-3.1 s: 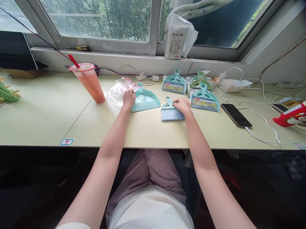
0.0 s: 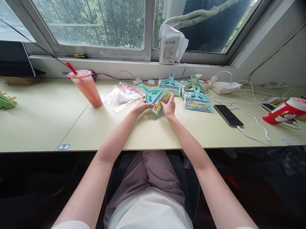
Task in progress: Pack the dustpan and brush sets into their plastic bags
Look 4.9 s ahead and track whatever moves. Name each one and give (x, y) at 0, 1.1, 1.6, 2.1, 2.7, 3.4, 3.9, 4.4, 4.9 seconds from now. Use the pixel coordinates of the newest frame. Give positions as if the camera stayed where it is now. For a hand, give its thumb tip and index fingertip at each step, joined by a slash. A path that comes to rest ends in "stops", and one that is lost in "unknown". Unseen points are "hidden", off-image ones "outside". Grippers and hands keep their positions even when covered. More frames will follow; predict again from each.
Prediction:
teal dustpan: (155, 99) (153, 95) (153, 96) (155, 102) (155, 98) (154, 93) (153, 93) (156, 89) (160, 89)
teal hand brush: (157, 100) (155, 96) (155, 97) (157, 102) (157, 98) (156, 93) (155, 94) (158, 91) (161, 91)
colorful label card: (161, 104) (160, 99) (161, 98) (161, 102) (161, 98) (161, 96) (159, 96) (162, 95) (164, 96)
clear plastic bag: (118, 97) (118, 97) (123, 94) (124, 95) (135, 88) (132, 77) (145, 76) (154, 77) (161, 82)
left hand: (155, 106)/(150, 96) (151, 97)/(149, 94) (132, 103)/(136, 100) (133, 102)/(132, 97) (139, 97)/(144, 93) (125, 86)/(108, 83) (143, 90)/(143, 84) (152, 100)/(156, 97) (157, 95)/(154, 90)
right hand: (162, 101)/(169, 92) (158, 101)/(161, 99) (160, 101)/(162, 98) (161, 104)/(162, 102) (159, 101)/(162, 98) (159, 98)/(162, 96) (158, 98)/(161, 96) (160, 97)/(163, 96) (162, 98)/(165, 97)

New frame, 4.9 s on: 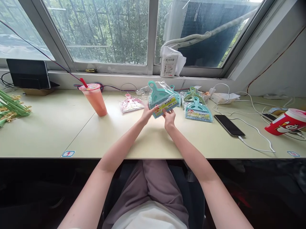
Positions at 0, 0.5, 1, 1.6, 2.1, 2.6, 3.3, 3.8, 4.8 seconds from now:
teal dustpan: (161, 100) (161, 101) (162, 102) (161, 102) (165, 103) (159, 101) (157, 106) (158, 106) (162, 104)
teal hand brush: (162, 102) (162, 102) (163, 104) (162, 104) (166, 104) (161, 102) (158, 107) (159, 107) (162, 106)
colorful label card: (165, 106) (164, 107) (165, 109) (165, 108) (168, 109) (163, 107) (159, 110) (160, 109) (163, 110)
clear plastic bag: (162, 94) (162, 99) (163, 101) (162, 102) (166, 104) (161, 102) (158, 107) (160, 107) (163, 106)
left hand: (159, 106)/(156, 100) (158, 110)/(154, 101) (160, 113)/(158, 102) (161, 112)/(157, 105) (163, 110)/(164, 110) (157, 109)/(156, 107) (150, 112)/(152, 111) (154, 113)/(154, 113) (159, 114)/(155, 101)
right hand: (163, 108)/(166, 106) (163, 109)/(165, 106) (173, 105)/(167, 106) (166, 106)/(167, 106) (169, 107)/(170, 107) (172, 102)/(170, 104) (171, 107)/(173, 106) (173, 102)/(173, 103) (173, 105)/(172, 104)

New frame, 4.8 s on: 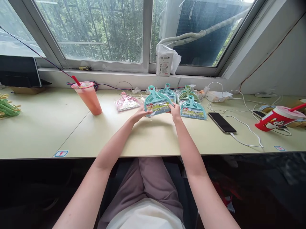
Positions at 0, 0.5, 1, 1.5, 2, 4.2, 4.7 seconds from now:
teal dustpan: (157, 102) (159, 102) (153, 101) (153, 101) (125, 98) (123, 100) (123, 100)
teal hand brush: (157, 104) (160, 104) (154, 103) (153, 103) (126, 100) (123, 102) (123, 102)
colorful label card: (158, 108) (159, 108) (154, 108) (154, 107) (127, 104) (122, 105) (122, 105)
clear plastic bag: (157, 104) (160, 103) (154, 103) (153, 103) (125, 100) (122, 101) (122, 101)
teal dustpan: (168, 94) (168, 94) (168, 94) (168, 94) (168, 94) (164, 97) (153, 91)
teal hand brush: (169, 95) (169, 95) (169, 95) (169, 95) (169, 95) (163, 98) (152, 93)
colorful label card: (166, 100) (166, 100) (166, 100) (166, 100) (166, 100) (163, 102) (153, 98)
clear plastic bag: (169, 94) (169, 94) (169, 94) (169, 94) (169, 94) (163, 98) (152, 92)
left hand: (154, 113)/(150, 99) (157, 117)/(153, 100) (145, 107)/(137, 96) (142, 108)/(137, 96) (118, 107)/(114, 99) (130, 105)/(135, 105) (141, 102)/(141, 98)

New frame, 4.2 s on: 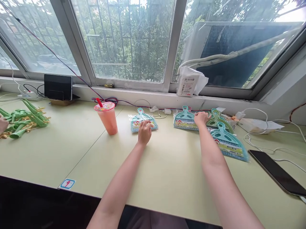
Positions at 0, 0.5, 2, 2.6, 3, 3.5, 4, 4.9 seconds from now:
teal dustpan: (185, 119) (177, 115) (159, 125) (162, 126) (166, 125) (168, 130) (184, 125) (176, 127)
teal hand brush: (185, 121) (178, 118) (161, 126) (163, 128) (167, 127) (171, 131) (185, 127) (177, 128)
colorful label card: (185, 125) (179, 127) (166, 136) (169, 140) (174, 144) (181, 144) (192, 140) (189, 147)
clear plastic bag: (185, 120) (178, 117) (161, 128) (163, 129) (167, 129) (162, 118) (153, 118) (137, 117)
left hand: (148, 127)/(153, 128) (162, 126)/(161, 121) (158, 129)/(155, 122) (159, 131)/(156, 122) (161, 130)/(161, 124) (150, 121)/(153, 120) unknown
right hand: (197, 114)/(196, 115) (187, 106)/(187, 108) (173, 138)/(170, 138) (174, 136)/(171, 138) (175, 132)/(177, 132) (180, 132)/(182, 130) (191, 131)/(194, 132) (184, 131)/(187, 130)

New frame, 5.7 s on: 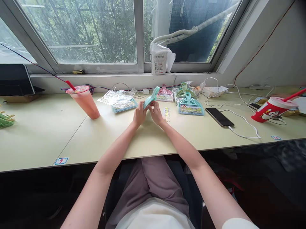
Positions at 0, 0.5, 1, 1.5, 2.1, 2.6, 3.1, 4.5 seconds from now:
teal dustpan: (151, 99) (154, 101) (144, 101) (142, 117) (140, 116) (141, 116) (138, 113) (149, 117)
teal hand brush: (152, 99) (155, 102) (155, 108) (163, 116) (163, 115) (163, 117) (163, 117) (149, 118)
left hand: (147, 104)/(146, 103) (151, 108)/(150, 105) (139, 99)/(139, 96) (136, 110)/(139, 110) (133, 110)/(134, 109) (136, 108)/(134, 108) (132, 105)/(131, 106) (147, 105)/(148, 107)
right hand: (149, 105)/(149, 102) (151, 104)/(152, 104) (154, 102)/(154, 102) (160, 107)/(164, 110) (163, 107)/(166, 108) (166, 109)/(165, 104) (166, 112)/(166, 110) (149, 107)/(150, 106)

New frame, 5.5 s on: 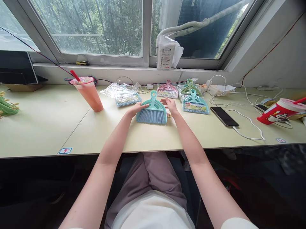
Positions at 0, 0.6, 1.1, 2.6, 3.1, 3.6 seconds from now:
teal dustpan: (152, 111) (147, 102) (154, 102) (153, 99) stops
teal hand brush: (152, 113) (148, 104) (155, 103) (155, 101) stops
colorful label card: (169, 114) (165, 112) (158, 107) (159, 105) (157, 101) (158, 102)
left hand: (149, 104)/(148, 105) (145, 102)/(143, 99) (154, 102)/(152, 100) (155, 105)/(153, 99) (153, 104)/(150, 96) (144, 94)/(143, 94)
right hand: (165, 98)/(161, 100) (163, 106)/(163, 102) (158, 102)/(164, 97) (160, 102)/(164, 95) (165, 99)/(167, 97) (158, 103)/(160, 101)

